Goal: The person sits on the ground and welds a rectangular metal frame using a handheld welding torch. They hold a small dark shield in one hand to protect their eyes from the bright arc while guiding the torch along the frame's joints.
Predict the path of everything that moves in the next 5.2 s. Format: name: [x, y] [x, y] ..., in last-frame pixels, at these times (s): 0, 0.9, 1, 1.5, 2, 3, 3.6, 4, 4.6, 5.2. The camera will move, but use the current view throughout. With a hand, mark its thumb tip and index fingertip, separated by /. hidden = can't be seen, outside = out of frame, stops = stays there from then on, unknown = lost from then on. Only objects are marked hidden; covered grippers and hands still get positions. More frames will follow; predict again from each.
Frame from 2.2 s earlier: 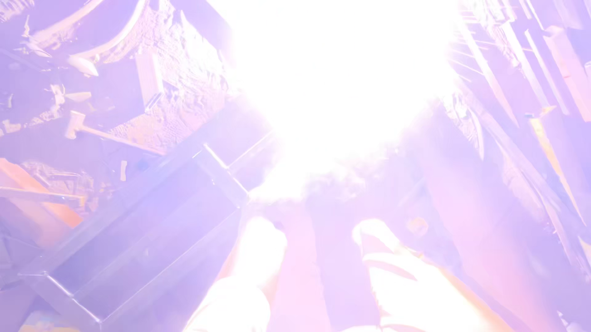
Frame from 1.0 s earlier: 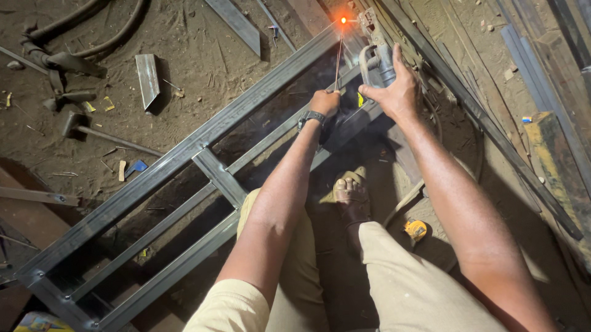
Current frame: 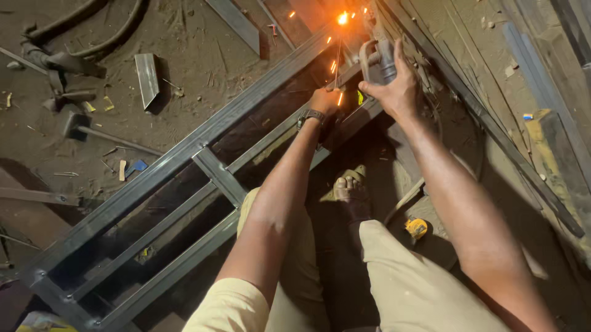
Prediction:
welding electrode holder: [383, 51] [379, 47] [380, 50] [379, 40] [374, 39] [369, 37] [365, 48] [373, 44] [371, 55] [370, 59]
thin bent filler wire: [337, 66] [334, 56] [334, 58] [334, 49] [332, 47] [329, 47] [327, 56] [331, 53] [333, 62] [332, 64]
left hand: [336, 90]/[335, 97] [335, 82]/[338, 89] [335, 84]/[338, 93] [335, 74]/[331, 78] [333, 73]/[332, 78] [330, 71]/[328, 75] [329, 80]/[332, 89] [334, 77]/[334, 84] [333, 85]/[333, 93] [332, 85]/[332, 92]
right hand: [362, 87]/[404, 39] [358, 83]/[398, 33] [358, 86]/[400, 35] [359, 78]/[399, 27] [354, 77]/[393, 24] [350, 76]/[389, 25] [347, 85]/[384, 35] [352, 81]/[393, 32] [352, 92]/[390, 44] [350, 90]/[387, 43]

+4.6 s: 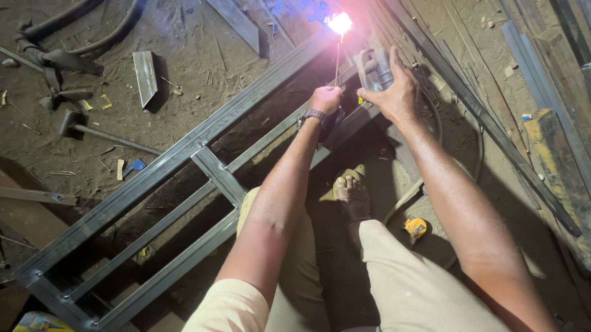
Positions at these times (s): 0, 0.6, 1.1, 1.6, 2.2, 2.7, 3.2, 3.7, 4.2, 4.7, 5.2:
welding electrode holder: [380, 58] [378, 62] [377, 64] [374, 67] [374, 67] [371, 73] stops
thin bent filler wire: [337, 65] [336, 68] [336, 70] [333, 73] [332, 73] [333, 79] [333, 79] [335, 77] [333, 81] [333, 78] [336, 77]
right hand: [360, 94]/[398, 47] [358, 93]/[396, 47] [360, 100]/[396, 54] [356, 101]/[390, 52] [358, 101]/[394, 57] [355, 108]/[389, 62] [355, 108]/[389, 62] [358, 107]/[393, 60] [355, 112]/[390, 66] [358, 108]/[393, 65] [360, 110]/[395, 65]

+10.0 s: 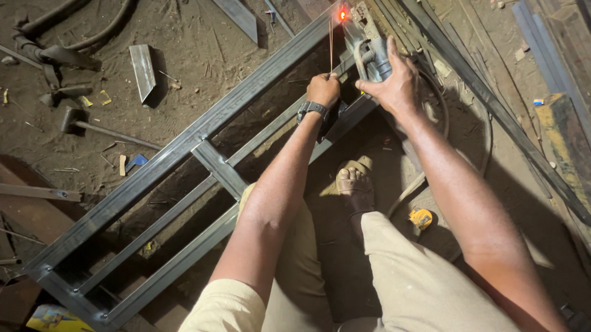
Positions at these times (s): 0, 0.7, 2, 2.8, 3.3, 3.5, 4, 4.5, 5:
welding electrode holder: [376, 48] [370, 46] [381, 11] [377, 16] [376, 24] [380, 18] [383, 12] [375, 14] [378, 15]
thin bent filler wire: [331, 53] [328, 52] [341, 45] [342, 52] [343, 57] [346, 52] [342, 54] stops
left hand: [334, 73]/[332, 76] [332, 70]/[331, 77] [341, 47]/[348, 54] [342, 46]/[352, 54] [344, 51]/[353, 59] [343, 53]/[353, 61] [342, 45]/[353, 55] [341, 50]/[351, 61] [342, 51]/[353, 57]
right hand: [357, 87]/[393, 34] [358, 84]/[373, 40] [360, 60]/[395, 0] [359, 56]/outside [360, 62]/[397, 8] [357, 57]/[389, 10] [360, 52]/[402, 3] [358, 54]/[395, 2] [359, 53]/[395, 2]

